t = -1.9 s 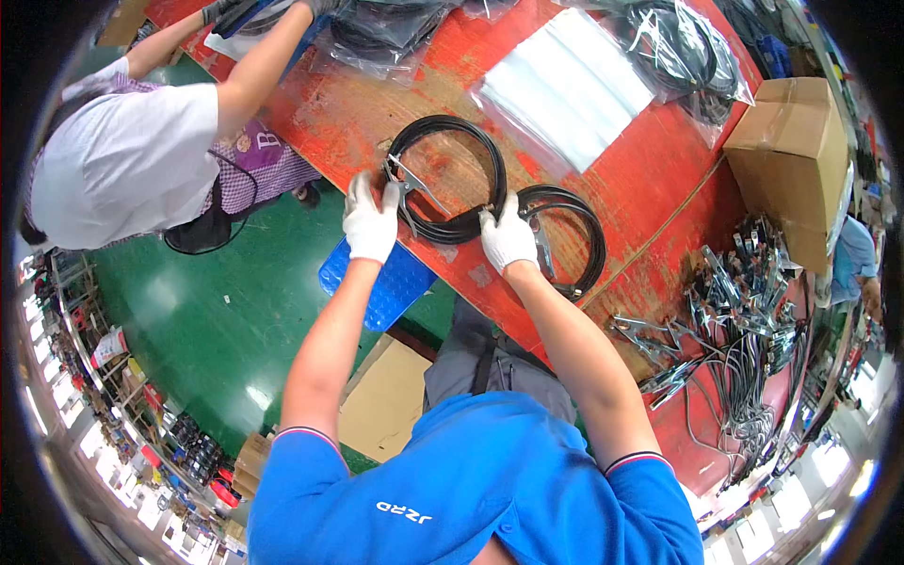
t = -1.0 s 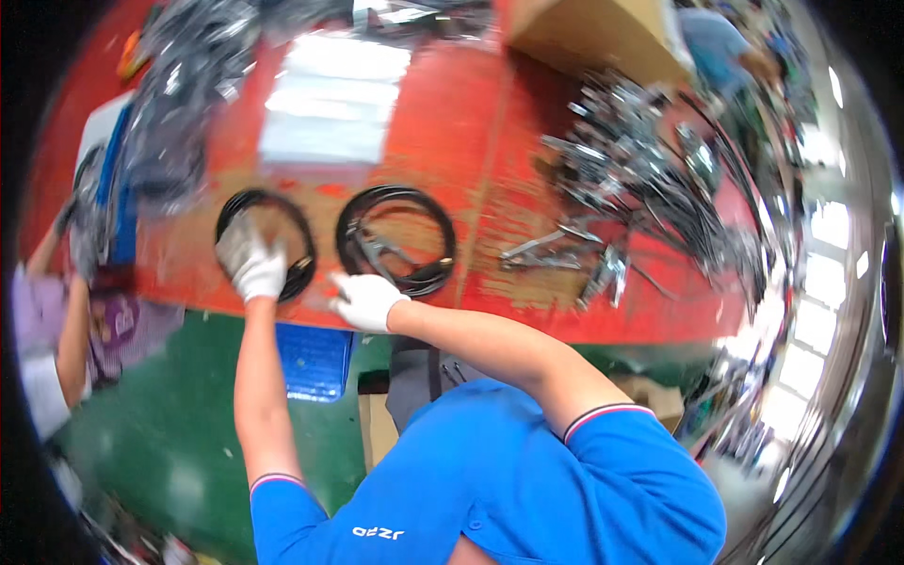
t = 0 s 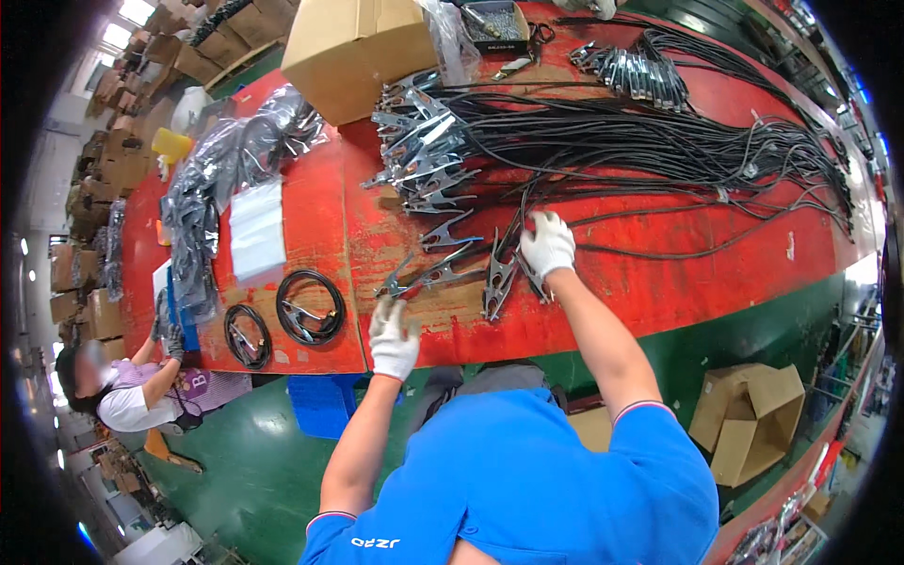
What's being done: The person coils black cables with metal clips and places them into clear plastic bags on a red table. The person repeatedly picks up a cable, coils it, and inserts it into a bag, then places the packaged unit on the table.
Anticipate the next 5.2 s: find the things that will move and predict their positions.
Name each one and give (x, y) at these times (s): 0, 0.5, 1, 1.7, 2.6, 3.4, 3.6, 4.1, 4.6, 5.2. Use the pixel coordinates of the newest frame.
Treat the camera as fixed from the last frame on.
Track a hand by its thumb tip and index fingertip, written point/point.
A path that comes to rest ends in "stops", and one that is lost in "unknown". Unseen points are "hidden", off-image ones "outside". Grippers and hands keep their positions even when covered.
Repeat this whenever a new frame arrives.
black cable with metal clamp: hidden hidden (479, 155) (525, 337) (300, 478) (348, 451) (350, 450) (285, 479) (351, 426) (310, 441)
left hand: (414, 322)/(402, 302) (396, 408)/(384, 405) (408, 355)/(396, 346) (547, 340)/(544, 346) (268, 474)/(279, 472) (297, 428)/(332, 430) (296, 440)/(325, 434) (244, 482)/(257, 479) (321, 408)/(334, 409) (260, 434)/(279, 441)
right hand: (526, 232)/(533, 214) (477, 141)/(482, 121) (496, 145)/(485, 135) (552, 340)/(550, 313) (396, 466)/(401, 458) (316, 435)/(322, 418) (310, 435)/(311, 419) (499, 334)/(490, 327) (351, 454)/(355, 437) (475, 395)/(476, 386)

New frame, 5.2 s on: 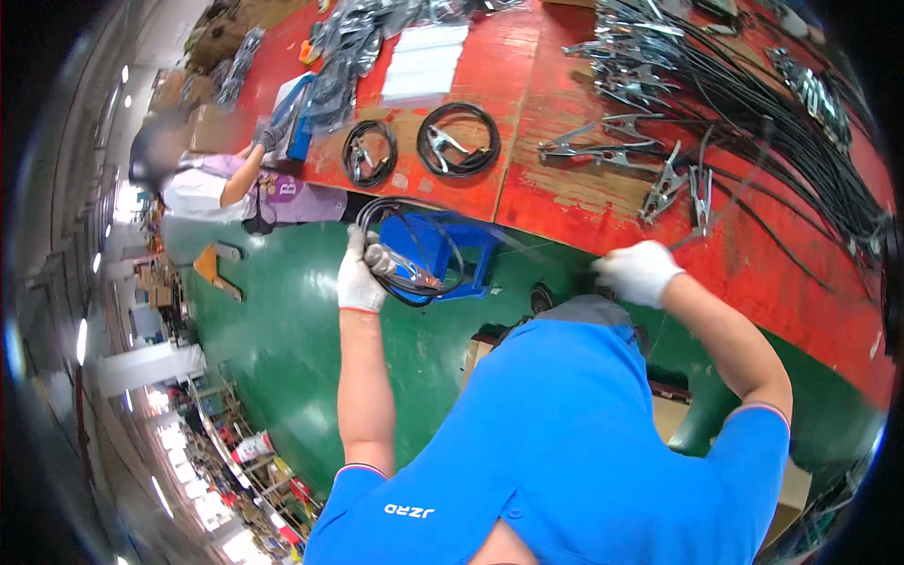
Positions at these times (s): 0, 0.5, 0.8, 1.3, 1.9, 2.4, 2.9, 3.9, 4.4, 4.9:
black cable with metal clamp: (408, 251) (519, 274) (433, 260) (490, 258) (521, 264) (458, 142) (530, 85) stops
left hand: (349, 227)/(369, 242) (454, 230)/(467, 262) (364, 239)/(380, 256) (489, 227)/(503, 251) (534, 262)/(522, 262) (486, 179)/(484, 173) (530, 119)/(531, 111) (515, 101)/(512, 83) (528, 93)/(509, 72) (520, 78)/(500, 63)
right hand: (609, 283)/(611, 276) (534, 201)/(539, 184) (653, 194)/(647, 179) (532, 301)/(533, 297) (523, 214)/(521, 221) (490, 137)/(498, 141) (561, 110)/(582, 110) (554, 105)/(572, 101) (560, 101)/(577, 91) (527, 113)/(543, 105)

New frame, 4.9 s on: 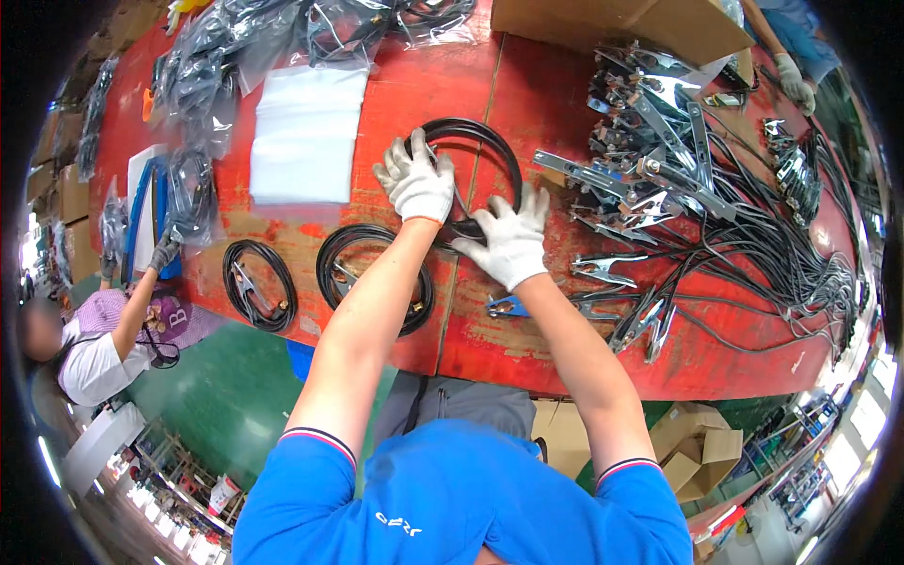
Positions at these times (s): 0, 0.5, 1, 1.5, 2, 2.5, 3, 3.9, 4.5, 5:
black cable with metal clamp: (460, 182) (458, 184) (452, 195) (458, 202) stops
black cable with metal clamp: hidden hidden hidden hidden hidden hidden (684, 173) (676, 296) (636, 385) (573, 424)
left hand: (445, 158)/(415, 131) (440, 156)/(412, 134) (431, 171)/(394, 148) (431, 337)/(423, 318) (523, 323)/(519, 310) (636, 349)/(638, 336) (498, 413)/(491, 407) (687, 368)/(691, 355) (664, 386)/(656, 373) (587, 440)/(584, 437)
right hand: (464, 240)/(484, 218) (495, 209)/(512, 180) (500, 212)/(520, 183) (556, 355)/(568, 343) (630, 352)/(658, 347) (681, 250)/(693, 233) (690, 189)/(694, 183) (661, 244)/(654, 234) (653, 379)/(661, 369) (599, 398)/(606, 385)

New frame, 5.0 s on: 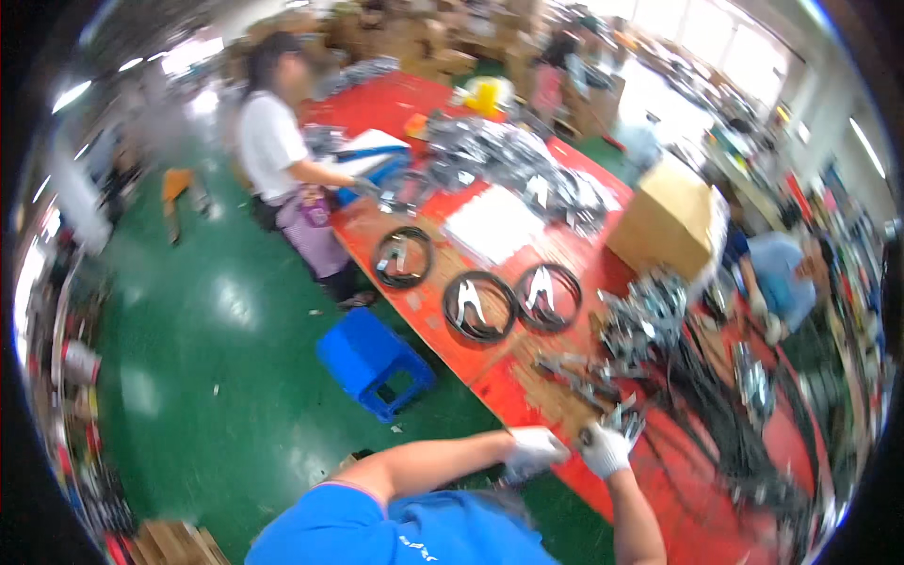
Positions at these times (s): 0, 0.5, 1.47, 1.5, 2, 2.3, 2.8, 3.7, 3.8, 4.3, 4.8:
black cable with metal clamp: (551, 455) (302, 345) (464, 430) (466, 429) (455, 417) (387, 386) (455, 387) (437, 376) (449, 385) (430, 390) (459, 409)
left hand: (564, 460)/(557, 467) (264, 316)/(273, 326) (433, 357)/(450, 391) (437, 359)/(454, 392) (426, 369)/(436, 392) (314, 309)/(336, 330) (433, 350)/(434, 364) (410, 319)/(411, 342) (434, 346)/(429, 364) (374, 319)/(389, 346) (452, 369)/(443, 390)
right hand: (577, 440)/(585, 431) (537, 452)/(532, 435) (465, 365)/(465, 358) (469, 364)/(469, 357) (481, 333)/(480, 325) (520, 364)/(515, 348) (471, 467)/(476, 463) (476, 469)/(475, 464) (464, 448)/(467, 443) (565, 422)/(565, 409) (467, 441)/(470, 439)

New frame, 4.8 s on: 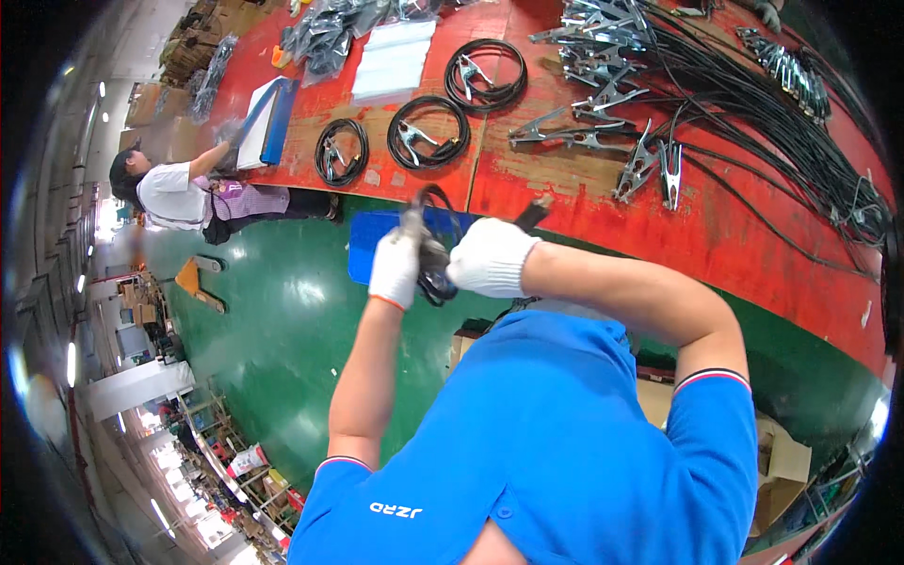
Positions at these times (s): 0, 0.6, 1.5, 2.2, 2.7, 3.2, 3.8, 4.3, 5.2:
black cable with metal clamp: (342, 153) (342, 153) (342, 153) (342, 153) (342, 153) (342, 153) (349, 153) (331, 131) (332, 132)
black cable with metal clamp: (436, 247) (481, 254) (530, 158) (524, 161) (525, 162) (518, 155) (518, 155) (513, 157) (525, 155)
left hand: (412, 211)/(428, 235) (518, 262)/(495, 271) (542, 209)/(539, 208) (511, 184)/(498, 169) (529, 185)/(520, 152) (438, 180)/(426, 165) (382, 180)/(367, 162) (363, 157)/(350, 141) (414, 151)/(398, 138)
right hand: (473, 274)/(478, 270) (515, 205)/(511, 235) (572, 181)/(576, 190) (567, 187)/(586, 177) (569, 192)/(583, 172) (597, 193)/(615, 181) (416, 135)/(422, 124) (483, 180)/(492, 174) (666, 87)/(679, 81)

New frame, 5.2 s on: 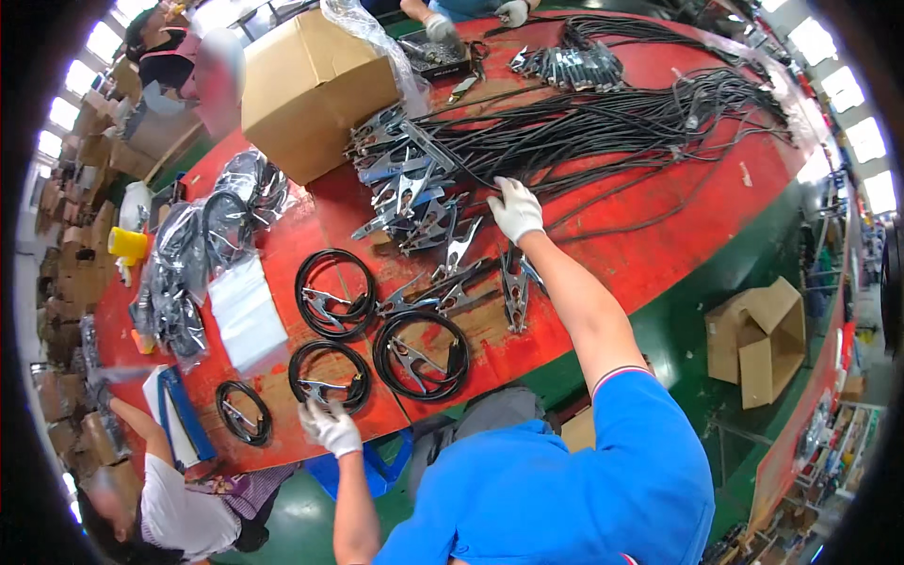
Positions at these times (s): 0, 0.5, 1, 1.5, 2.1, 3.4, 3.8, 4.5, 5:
black cable with metal clamp: (463, 243) (488, 219) (513, 344) (383, 462) (349, 541) (389, 515) (396, 514) (337, 529) (382, 478)
left hand: (331, 402)/(309, 399) (442, 273)/(423, 243) (529, 304)/(534, 328) (328, 461)/(341, 476) (295, 555)/(308, 548) (357, 528)/(381, 530) (347, 534)/(372, 531) (289, 549)/(302, 543) (359, 484)/(373, 479)
right hand: (492, 197)/(499, 179) (507, 194)/(505, 185) (541, 313)/(536, 308) (544, 327)/(538, 315) (473, 518)/(464, 510) (356, 514)/(361, 500) (345, 511)/(352, 493) (505, 409)/(488, 409) (412, 512)/(403, 499)

